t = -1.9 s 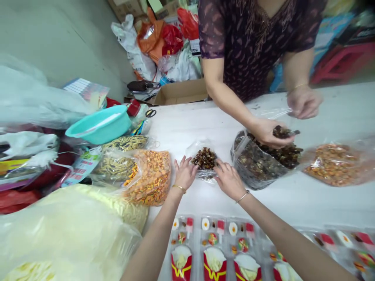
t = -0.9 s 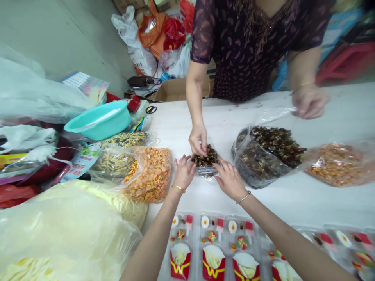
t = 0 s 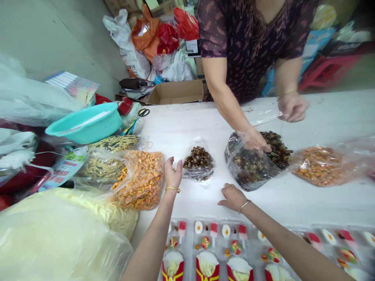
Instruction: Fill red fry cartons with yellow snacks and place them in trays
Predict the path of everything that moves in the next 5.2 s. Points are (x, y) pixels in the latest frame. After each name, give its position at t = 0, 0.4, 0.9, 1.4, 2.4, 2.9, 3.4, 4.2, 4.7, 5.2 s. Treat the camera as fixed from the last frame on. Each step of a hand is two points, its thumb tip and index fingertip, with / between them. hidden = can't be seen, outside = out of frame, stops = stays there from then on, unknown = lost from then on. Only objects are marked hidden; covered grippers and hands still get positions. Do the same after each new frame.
left hand: (181, 162)/(174, 158) (188, 157)/(180, 149) (183, 153)/(184, 158) (184, 155)/(186, 157) (181, 157)/(180, 155) (183, 157)/(182, 156) (183, 156)/(182, 155) (183, 154)/(182, 153) (191, 208)/(192, 201) outside
right hand: (219, 202)/(225, 198) (206, 176)/(205, 161) (211, 173)/(207, 169) (211, 172)/(210, 170) (224, 203)/(223, 184) (222, 208)/(224, 186) stops

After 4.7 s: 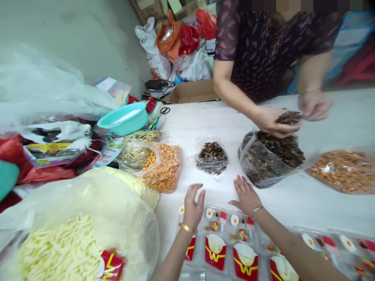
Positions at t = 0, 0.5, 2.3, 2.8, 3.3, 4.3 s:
left hand: (202, 192)/(204, 186) (243, 272)/(248, 266) unknown

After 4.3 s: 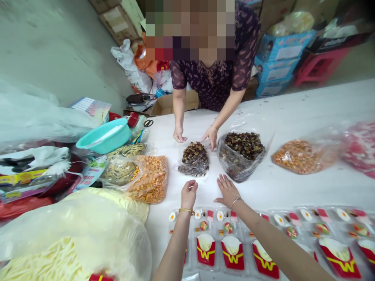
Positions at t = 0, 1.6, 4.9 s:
large clear bag of dark brown candies: (241, 155) (247, 147) outside
left hand: (197, 183)/(196, 182) (247, 157)/(233, 149) unknown
right hand: (215, 200)/(218, 179) (256, 128)/(253, 130) unknown

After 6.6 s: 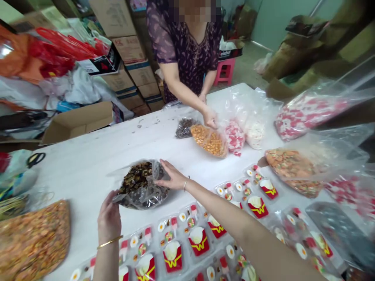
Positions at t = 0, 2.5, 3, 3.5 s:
large clear bag of dark brown candies: (142, 185) hidden outside outside

